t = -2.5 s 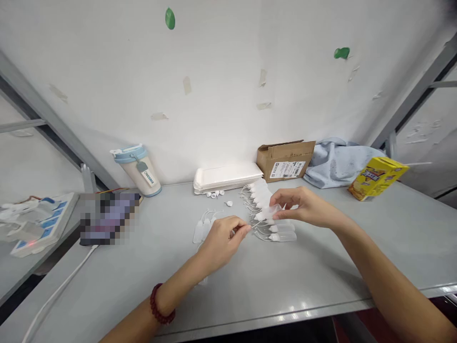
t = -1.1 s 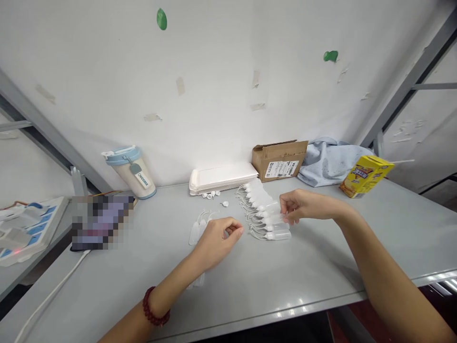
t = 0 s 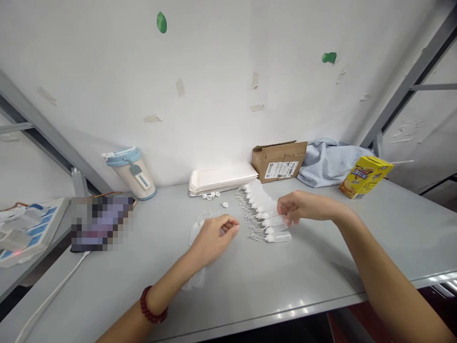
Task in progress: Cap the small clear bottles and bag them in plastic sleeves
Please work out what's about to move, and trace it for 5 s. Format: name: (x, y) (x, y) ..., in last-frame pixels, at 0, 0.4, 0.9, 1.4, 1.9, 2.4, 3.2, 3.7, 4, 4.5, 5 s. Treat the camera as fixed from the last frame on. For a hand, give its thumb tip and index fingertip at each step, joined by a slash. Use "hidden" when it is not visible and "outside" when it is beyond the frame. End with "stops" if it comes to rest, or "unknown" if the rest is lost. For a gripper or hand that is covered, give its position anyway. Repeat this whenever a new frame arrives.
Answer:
small clear dropper bottle: hidden hidden (209, 231) (209, 231) (209, 231) (216, 227) (228, 215) stops
small white bottle cap: (225, 205) (226, 204) (226, 204) (203, 201) (203, 204) (201, 203) (215, 214) (215, 212) (218, 212) stops
left hand: (238, 227)/(241, 229) (223, 208)/(226, 205) (225, 206)/(226, 207) (205, 205)/(203, 203) (205, 206)/(205, 205) (203, 205)/(204, 205) (220, 216)/(221, 220) (219, 213)/(222, 215) (221, 213)/(225, 214) (221, 208)/(222, 221) (223, 211)/(224, 223)
right hand: (291, 220)/(286, 219) (287, 216)/(287, 213) (290, 258)/(281, 257) (286, 254)/(279, 252) (238, 245)/(231, 242) (228, 229)/(212, 235) (236, 223)/(230, 223) (235, 222)/(233, 227) (233, 215)/(236, 218) (233, 212)/(238, 217) (234, 210)/(239, 216)

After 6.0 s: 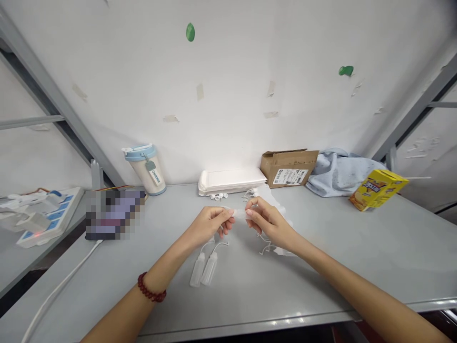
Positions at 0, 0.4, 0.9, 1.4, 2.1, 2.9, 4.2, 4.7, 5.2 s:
small clear dropper bottle: (241, 215) (244, 216) (246, 218) (246, 220) (275, 217) (282, 219) stops
small white bottle cap: (233, 214) (235, 216) (235, 218) (238, 221) (266, 217) (272, 221) stops
left hand: (235, 209)/(235, 225) (238, 216)/(235, 229) (237, 211)/(236, 232) (241, 219)/(233, 237) (241, 225)/(243, 216) (237, 225)/(239, 213) (208, 198)/(211, 197) (210, 200)/(210, 203) (209, 203)/(207, 205)
right hand: (248, 210)/(248, 213) (250, 204)/(252, 213) (245, 220)/(245, 215) (244, 222)/(251, 232) (275, 217)/(277, 224) (285, 223)/(281, 218) (280, 210)/(286, 213) (274, 213)/(280, 216) (222, 298)/(212, 269)

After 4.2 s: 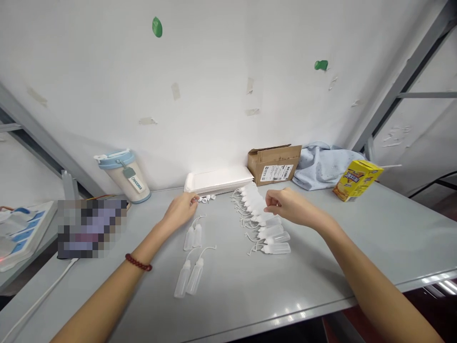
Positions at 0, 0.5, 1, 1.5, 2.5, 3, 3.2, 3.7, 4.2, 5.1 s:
small clear dropper bottle: (195, 277) (195, 277) (195, 277) (197, 278) (225, 225) (227, 227) stops
small white bottle cap: hidden (198, 201) (192, 203) (204, 202) (221, 212) (222, 218) (222, 219) (222, 222) stops
left hand: (195, 202)/(199, 200) (197, 203)/(198, 206) (195, 207)/(193, 209) (207, 208)/(207, 210) (224, 213)/(225, 216) (224, 215)/(225, 221) (223, 214)/(224, 221) (222, 219)/(221, 226) (221, 218)/(224, 219) (223, 221)/(223, 228)
right hand: (266, 208)/(272, 210) (261, 212)/(266, 214) (208, 306)/(198, 277) (201, 312)/(197, 282) (227, 244)/(223, 239) (227, 243)/(224, 238) (229, 240)/(225, 237) (237, 236)/(228, 241) (234, 239)/(226, 243) (233, 231)/(228, 236)

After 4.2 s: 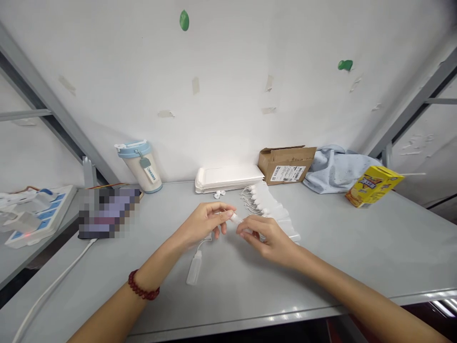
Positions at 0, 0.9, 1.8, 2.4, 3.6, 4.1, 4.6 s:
small clear dropper bottle: (240, 223) (240, 224) (250, 217) (245, 218) (250, 219) (251, 222) (252, 217)
small white bottle cap: (233, 217) (233, 220) (240, 218) (238, 216) (243, 218) (246, 224) (245, 218)
left hand: (234, 213)/(236, 214) (236, 216)/(235, 223) (240, 212)/(240, 230) (236, 207)/(239, 220) (244, 214)/(242, 232) (247, 226)/(246, 236) (247, 220)/(243, 234)
right hand: (245, 234)/(237, 237) (246, 226)/(239, 231) (248, 221)/(251, 214) (249, 209)/(252, 214) (247, 217)/(249, 219) (251, 214)/(259, 229) (250, 219)/(248, 220)

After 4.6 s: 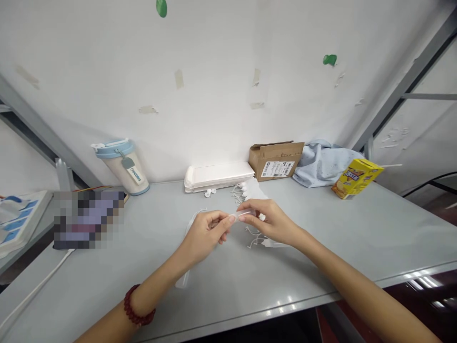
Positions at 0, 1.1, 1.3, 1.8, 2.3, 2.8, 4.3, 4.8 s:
small clear dropper bottle: (243, 214) (274, 213) (273, 215) (273, 219) (273, 219) hidden hidden hidden
small clear dropper bottle: hidden hidden hidden hidden hidden (198, 229) (211, 230) (227, 207)
small white bottle cap: (235, 216) (266, 216) (265, 217) (265, 219) (265, 219) hidden hidden hidden
small white bottle cap: hidden hidden hidden hidden hidden (210, 191) (190, 195) (206, 205)
left hand: (237, 218)/(234, 232) (231, 212)/(233, 215) (231, 214)/(232, 217) (231, 217)/(232, 221) (227, 214)/(227, 217) (209, 195)/(211, 195) (195, 194)/(191, 200) (208, 204)/(205, 207)
right hand: (240, 217)/(239, 218) (276, 214)/(275, 211) (280, 216)/(276, 216) (287, 222)/(278, 216) (276, 212)/(280, 213) (259, 222)/(263, 223) (217, 231)/(205, 235) (228, 219)/(217, 217)

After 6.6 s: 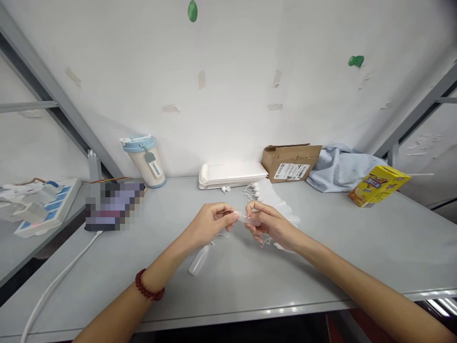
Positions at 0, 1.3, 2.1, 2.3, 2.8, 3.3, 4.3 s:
small clear dropper bottle: (246, 219) (243, 215) (245, 215) (246, 217) (247, 218) (248, 216) (271, 209)
small white bottle cap: (236, 214) (237, 215) (240, 215) (241, 218) (242, 219) (242, 217) (264, 206)
left hand: (240, 216)/(240, 221) (242, 217)/(239, 221) (242, 211)/(243, 229) (243, 215)/(240, 232) (244, 214)/(242, 233) (245, 219)/(243, 232) (233, 209)/(230, 217)
right hand: (251, 218)/(252, 218) (249, 209)/(245, 215) (251, 206)/(248, 214) (250, 207)/(253, 218) (250, 206)/(254, 217) (251, 203)/(254, 215) (276, 206)/(269, 206)

